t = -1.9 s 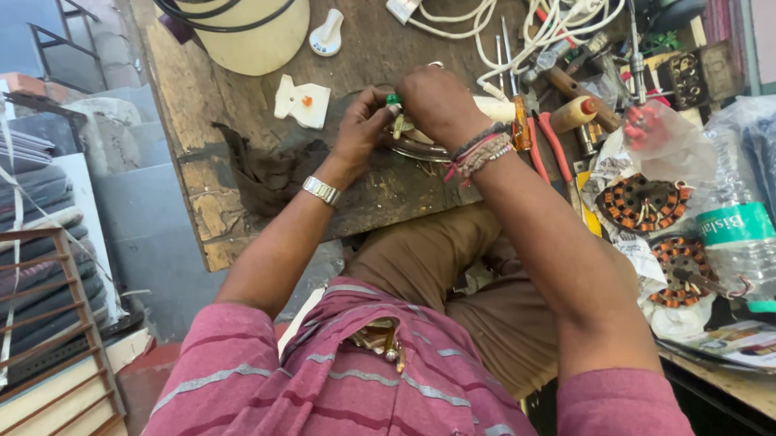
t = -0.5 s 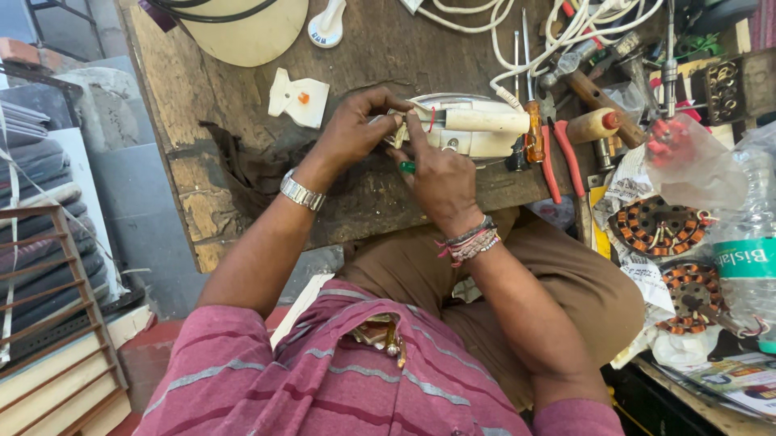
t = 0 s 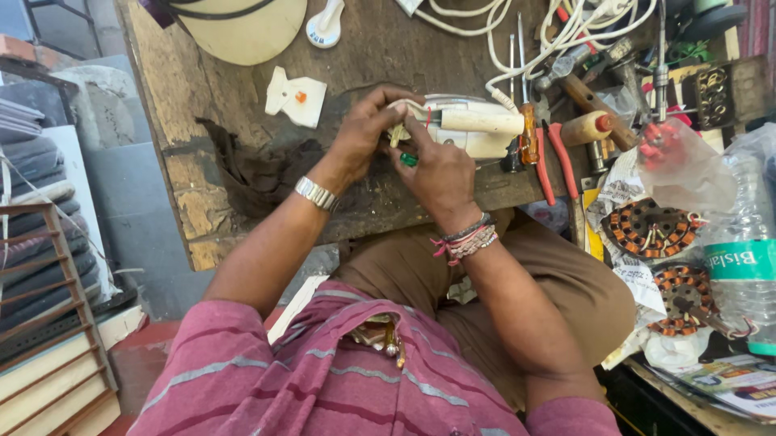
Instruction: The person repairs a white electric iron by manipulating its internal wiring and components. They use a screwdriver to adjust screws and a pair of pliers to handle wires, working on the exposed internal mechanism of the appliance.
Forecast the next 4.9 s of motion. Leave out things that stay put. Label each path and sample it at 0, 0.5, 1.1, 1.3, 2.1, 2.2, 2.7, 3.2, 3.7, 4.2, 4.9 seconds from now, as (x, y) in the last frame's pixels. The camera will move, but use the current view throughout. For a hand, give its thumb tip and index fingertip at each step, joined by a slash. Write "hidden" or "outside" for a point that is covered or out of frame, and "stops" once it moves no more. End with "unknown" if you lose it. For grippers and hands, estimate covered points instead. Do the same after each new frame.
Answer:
white electric iron: (453, 126) (451, 123) (450, 123) (451, 127) (449, 120) (449, 120) (437, 127) (433, 128) (435, 125) (440, 122) (434, 130)
green-handled screwdriver: (409, 159) (406, 162) (410, 161) (409, 163) (420, 147) (421, 147) (478, 148) (471, 131) (470, 126) (473, 124) (448, 90)
small white plastic lever: (396, 133) (393, 130) (391, 132) (394, 137) (393, 125) (394, 127) (390, 120) (390, 120) (387, 115) (394, 106) (396, 111)
left hand: (403, 108)/(411, 100) (394, 104)/(406, 97) (394, 119)/(411, 96) (399, 122)/(411, 97) (386, 110)/(407, 96) (389, 105)/(408, 98) (363, 144)/(361, 110) (368, 138)/(370, 105) (394, 98)/(404, 82) (399, 107)/(401, 79) (394, 119)/(402, 87)
right hand: (391, 152)/(406, 114) (393, 153)/(403, 109) (403, 158)/(401, 113) (410, 167)/(405, 121) (412, 146)/(424, 95) (415, 146)/(419, 96) (462, 141)/(473, 112) (458, 126)/(465, 105) (454, 123)/(465, 103) (459, 123)/(470, 102) (429, 93)/(440, 81)

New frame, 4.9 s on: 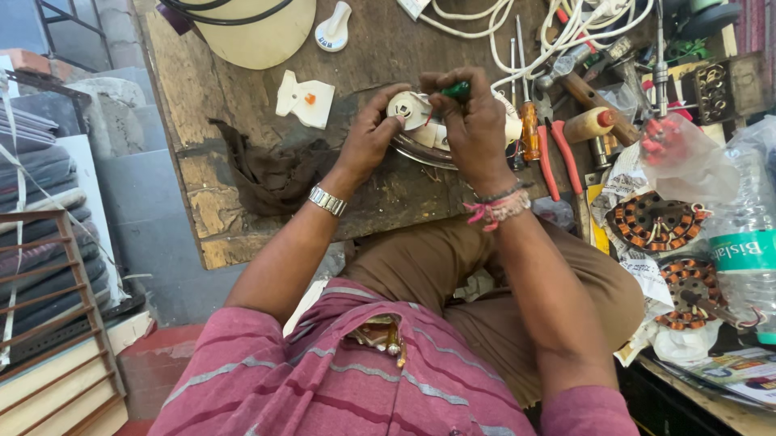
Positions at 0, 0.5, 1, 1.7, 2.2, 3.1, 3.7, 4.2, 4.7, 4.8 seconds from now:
white electric iron: (439, 131) (435, 134) (470, 120) (436, 135) (438, 135) (431, 132) (434, 133) (466, 119) (440, 125) (441, 126)
green-handled screwdriver: (452, 90) (437, 89) (418, 103) (430, 83) (427, 95) (434, 88) (438, 87) (429, 103) (463, 92) (477, 96)
left hand: (399, 120)/(408, 89) (399, 122)/(409, 90) (397, 122)/(405, 92) (398, 121)/(407, 87) (399, 118)/(405, 88) (399, 116)/(404, 86) (400, 119)/(404, 90) (399, 117)/(402, 88) (401, 115)/(395, 79) (405, 124)/(393, 85)
right hand: (434, 93)/(445, 81) (419, 97)/(434, 82) (405, 111)/(415, 94) (416, 95)/(426, 71) (412, 107)/(426, 85) (417, 98)/(433, 79) (422, 98)/(435, 78) (413, 111)/(424, 92) (446, 97)/(462, 77) (456, 98)/(476, 82)

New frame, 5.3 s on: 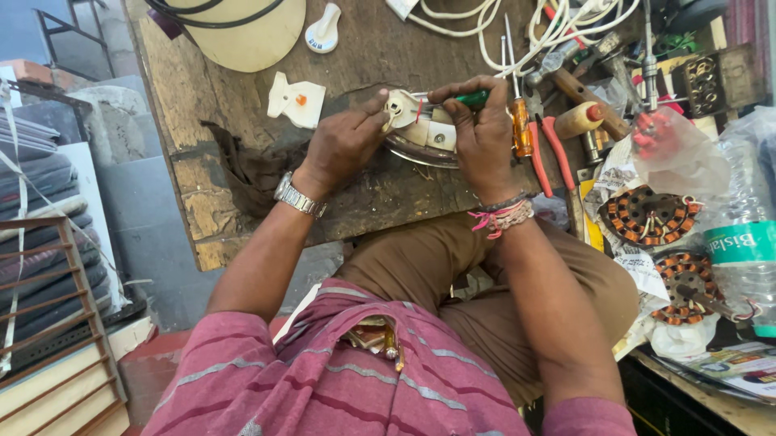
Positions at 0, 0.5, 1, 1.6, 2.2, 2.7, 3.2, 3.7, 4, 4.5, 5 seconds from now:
white electric iron: (439, 128) (433, 125) (438, 123) (440, 130) (438, 123) (438, 123) (438, 123) (429, 115) stops
green-handled screwdriver: (468, 98) (464, 110) (499, 99) (481, 123) hidden hidden (534, 220) (415, 102) stops
small white plastic lever: (393, 114) (338, 92) (368, 164) (368, 164) (373, 163) (353, 132) (379, 101) (385, 99) stops
left hand: (385, 130)/(383, 115) (341, 96)/(338, 95) (375, 120)/(369, 106) (389, 114)/(392, 103) (381, 177)/(367, 156) (350, 140)/(346, 126) (382, 115)/(378, 100) (387, 111)/(378, 106) (384, 122)/(378, 113) (387, 125)/(379, 109) (384, 125)/(383, 115)
right hand: (449, 100)/(464, 90) (444, 107)/(459, 96) (480, 111)/(493, 83) (473, 126)/(473, 113) (653, 418)/(614, 431) (655, 414)/(630, 425) (493, 207)/(505, 206) (408, 106)/(399, 87) (403, 102)/(395, 88) (400, 106)/(391, 89) (399, 107)/(390, 92)

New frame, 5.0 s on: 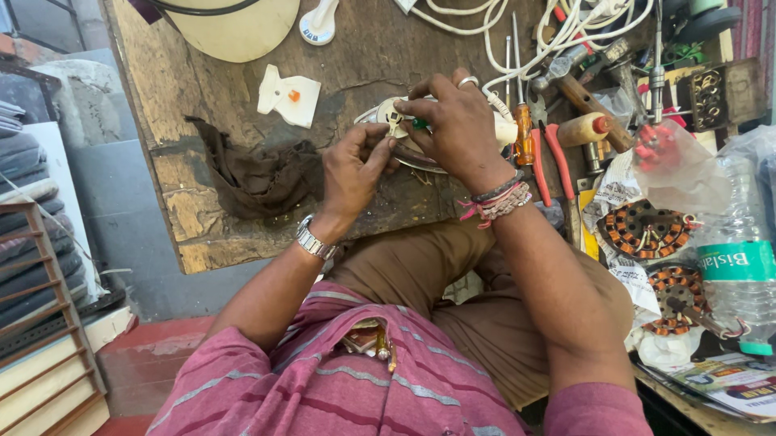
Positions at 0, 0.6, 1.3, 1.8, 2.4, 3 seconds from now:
green-handled screwdriver: (420, 124) (453, 114) (426, 120) (429, 120) (443, 113) (424, 137)
left hand: (389, 140)/(388, 129) (395, 142)/(387, 112) (395, 146)/(391, 108) (398, 145)/(399, 114) stops
right hand: (407, 124)/(399, 108) (448, 119)/(443, 92) (409, 127)/(423, 108) (414, 126)/(429, 110) (427, 118)/(440, 102) (417, 136)/(414, 121)

